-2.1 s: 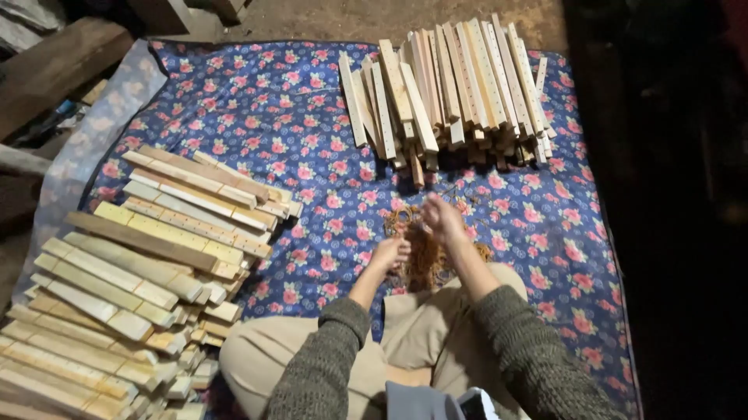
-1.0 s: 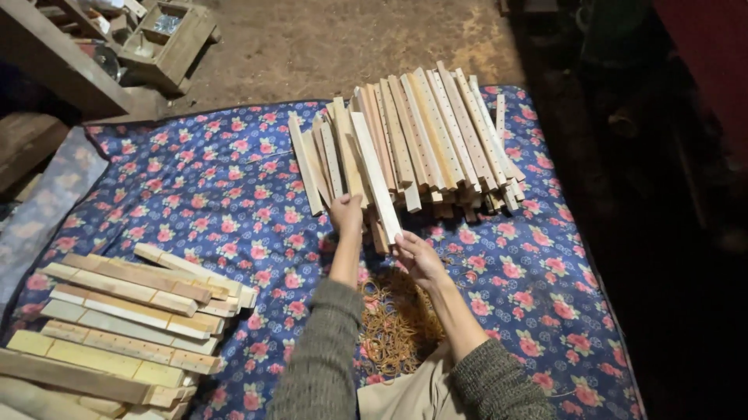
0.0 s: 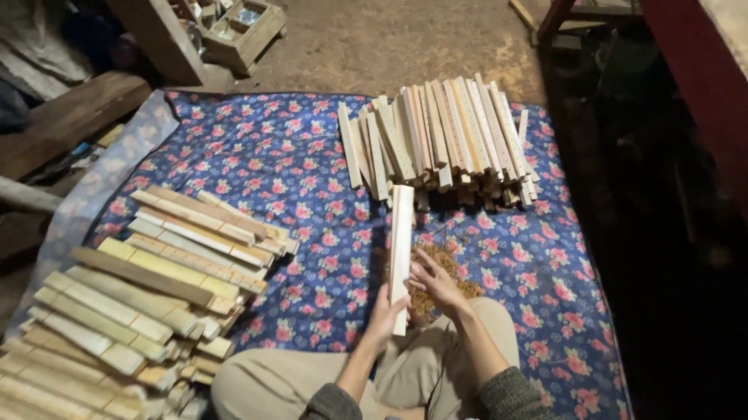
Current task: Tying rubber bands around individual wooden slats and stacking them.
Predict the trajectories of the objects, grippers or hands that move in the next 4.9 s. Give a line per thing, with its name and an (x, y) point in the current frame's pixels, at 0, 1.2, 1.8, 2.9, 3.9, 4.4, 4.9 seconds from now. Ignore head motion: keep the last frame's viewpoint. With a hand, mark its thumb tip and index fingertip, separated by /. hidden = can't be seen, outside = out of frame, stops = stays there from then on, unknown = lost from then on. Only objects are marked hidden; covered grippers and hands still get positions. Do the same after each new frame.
pale yellow and white slat pair: (401, 259) (411, 335) (398, 368) (363, 392) (376, 376) (369, 381) (361, 407)
orange rubber band: hidden hidden hidden hidden hidden (410, 337) (406, 353)
left hand: (408, 297)/(397, 284) (398, 398)/(395, 360) (400, 391)/(398, 375) (387, 381)/(385, 340) (400, 351)/(401, 351) (395, 340)/(398, 343) (387, 360)/(389, 371)
right hand: (412, 266)/(417, 249) (435, 293)/(461, 249) (434, 301)/(451, 260) (411, 329)/(412, 304) (409, 255)/(412, 251) (401, 350)/(402, 329) (403, 348)/(399, 329)

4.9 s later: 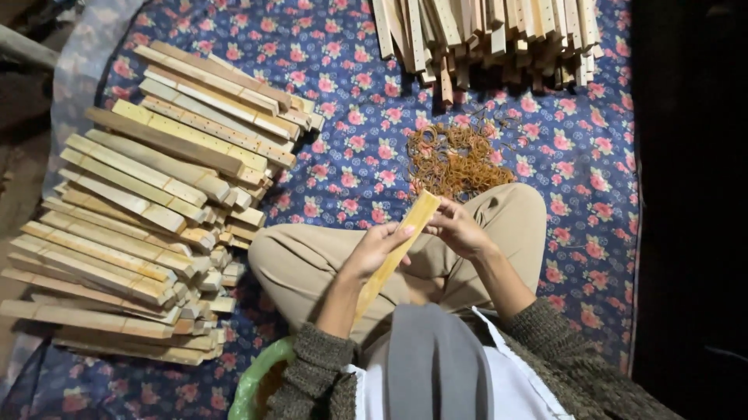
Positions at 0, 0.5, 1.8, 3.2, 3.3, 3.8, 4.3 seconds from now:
pale yellow and white slat pair: (389, 264) (391, 261) (402, 250) (412, 214) (407, 207) (402, 204) (397, 199)
orange rubber band: (428, 224) (435, 237) (441, 215) hidden hidden hidden hidden
left hand: (411, 228)/(411, 239) (414, 223)/(414, 231) (426, 221)/(422, 193) (422, 180)/(415, 175) (419, 173)/(410, 168) (413, 174)/(398, 172) (405, 166)/(394, 166)
right hand: (426, 219)/(423, 202) (447, 233)/(438, 231) (470, 214)/(477, 182) (415, 242)/(410, 251) (406, 270)/(405, 273) (414, 272)/(412, 253) (421, 252)/(404, 255)

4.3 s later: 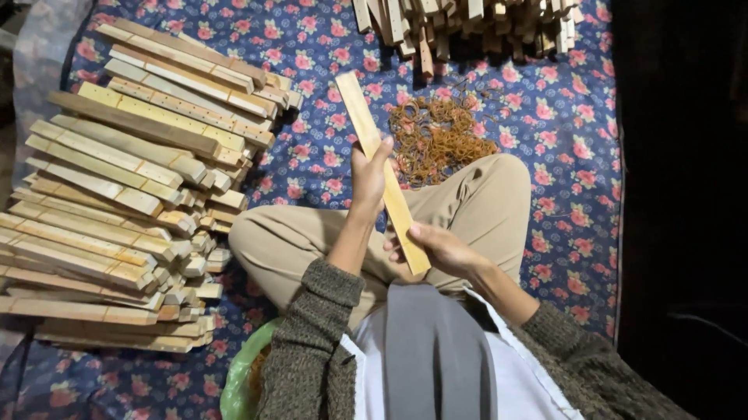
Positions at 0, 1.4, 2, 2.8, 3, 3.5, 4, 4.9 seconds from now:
pale yellow and white slat pair: (382, 173) (393, 224) (378, 209) (383, 194) (389, 198) (385, 230) (377, 221) (381, 219)
orange rubber band: hidden (364, 282) (358, 274) (367, 256) (360, 262) (360, 297) hidden hidden
orange rubber band: hidden hidden hidden (417, 135) (419, 162) (423, 177) (427, 173) (431, 184)
left hand: (389, 138)/(378, 139) (410, 171)/(415, 185) (388, 163)/(395, 171) (395, 140)/(403, 151) (406, 153)/(411, 162) (400, 167)/(404, 185) (417, 197)/(419, 187) (425, 204)/(425, 182)
right hand: (408, 225)/(392, 229) (452, 117)/(429, 132) (419, 99)/(423, 99) (418, 141)/(417, 136) (418, 164)/(418, 158) (441, 169)/(430, 162) (440, 178)/(435, 178) (470, 152)/(471, 126)

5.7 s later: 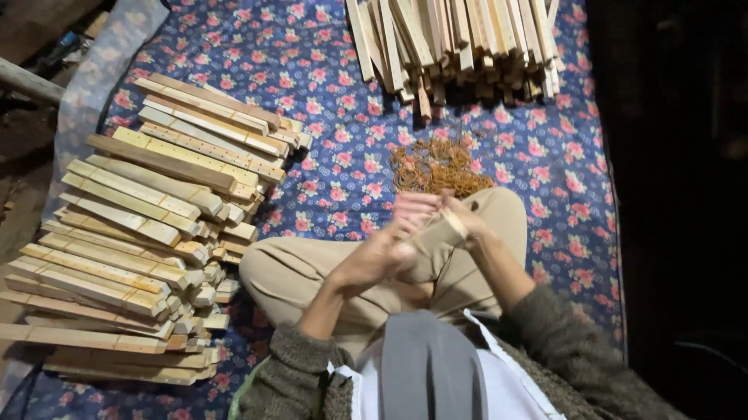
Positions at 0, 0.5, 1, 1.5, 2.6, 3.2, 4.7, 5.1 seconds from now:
pale yellow and white slat pair: (392, 262) (336, 251) (382, 183) (395, 192) (428, 215) (416, 214) (204, 128) (204, 128)
orange rubber band: (287, 275) (277, 255) (356, 128) (380, 125) (428, 146) (404, 151) (157, 103) (157, 103)
orange rubber band: (423, 239) (418, 242) (412, 245) (409, 257) (426, 284) (424, 272) (248, 140) (248, 140)
left hand: (412, 246)/(416, 236) (410, 241)/(397, 237) (403, 194)/(406, 199) (413, 199)/(406, 198) (444, 231)/(431, 219) (431, 221)/(416, 212) (303, 134)/(285, 120) (356, 123)/(352, 117)
right hand: (434, 172)/(404, 201) (413, 253)/(410, 223) (403, 258)/(404, 254) (398, 263)/(395, 266) (417, 125)/(411, 137) (416, 258)/(415, 237) (333, 142)/(330, 139) (352, 102)/(350, 97)

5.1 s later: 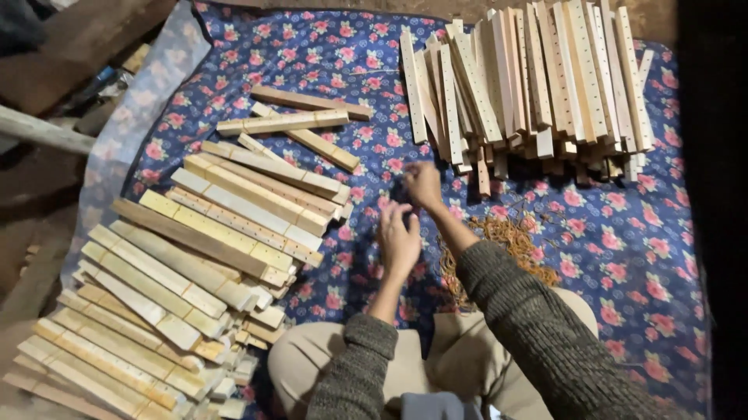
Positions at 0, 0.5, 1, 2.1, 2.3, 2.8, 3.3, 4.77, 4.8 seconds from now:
pale slat pair with drilled holes: (413, 85) (405, 97) (407, 180) (445, 339) (449, 341) (446, 351) (438, 332) (436, 345) (432, 344)
left hand: (414, 219)/(410, 209) (401, 181)/(397, 177) (412, 189)/(413, 186) (435, 416)/(437, 384) outside/(440, 394) (465, 346)/(463, 341) (458, 323)/(462, 309) (464, 356)/(461, 339) (460, 352)/(457, 335)
right hand: (405, 175)/(403, 169) (408, 149)/(405, 143) (437, 152)/(456, 139) (480, 293)/(489, 257) (488, 299)/(497, 263) (476, 320)/(487, 288) (445, 251)/(445, 254) (483, 363)/(498, 345) (483, 365)/(499, 351)

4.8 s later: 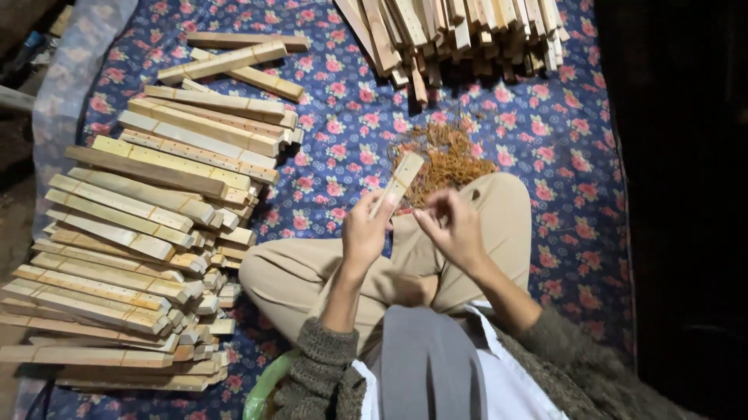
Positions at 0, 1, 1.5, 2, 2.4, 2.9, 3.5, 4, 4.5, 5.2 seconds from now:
pale slat pair with drilled holes: (379, 217) (370, 258) (377, 173) (373, 188) (394, 207) (418, 222) (383, 250) (375, 225) (399, 210) (370, 229)
orange rubber band: (401, 186) (425, 234) (419, 244) hidden hidden hidden (334, 293) (328, 263) (327, 275) (325, 295)
orange rubber band: hidden hidden hidden hidden hidden hidden hidden hidden (441, 178) (406, 187)
left hand: (392, 202)/(392, 195) (417, 254)/(418, 233) (368, 169)/(328, 146) (379, 166)/(380, 175) (394, 181)/(404, 186) (436, 223)/(420, 204) (419, 216)/(412, 217) (413, 191)/(410, 195) (413, 182)/(418, 186) (402, 192)/(400, 192)
right hand: (414, 213)/(428, 201) (436, 249)/(438, 212) (408, 253)/(419, 258) (399, 251)/(395, 263) (405, 279)/(410, 272) (432, 159)/(441, 127) (443, 184)/(435, 182) (445, 113)/(451, 111) (448, 169)/(443, 161) (431, 213)/(427, 197)

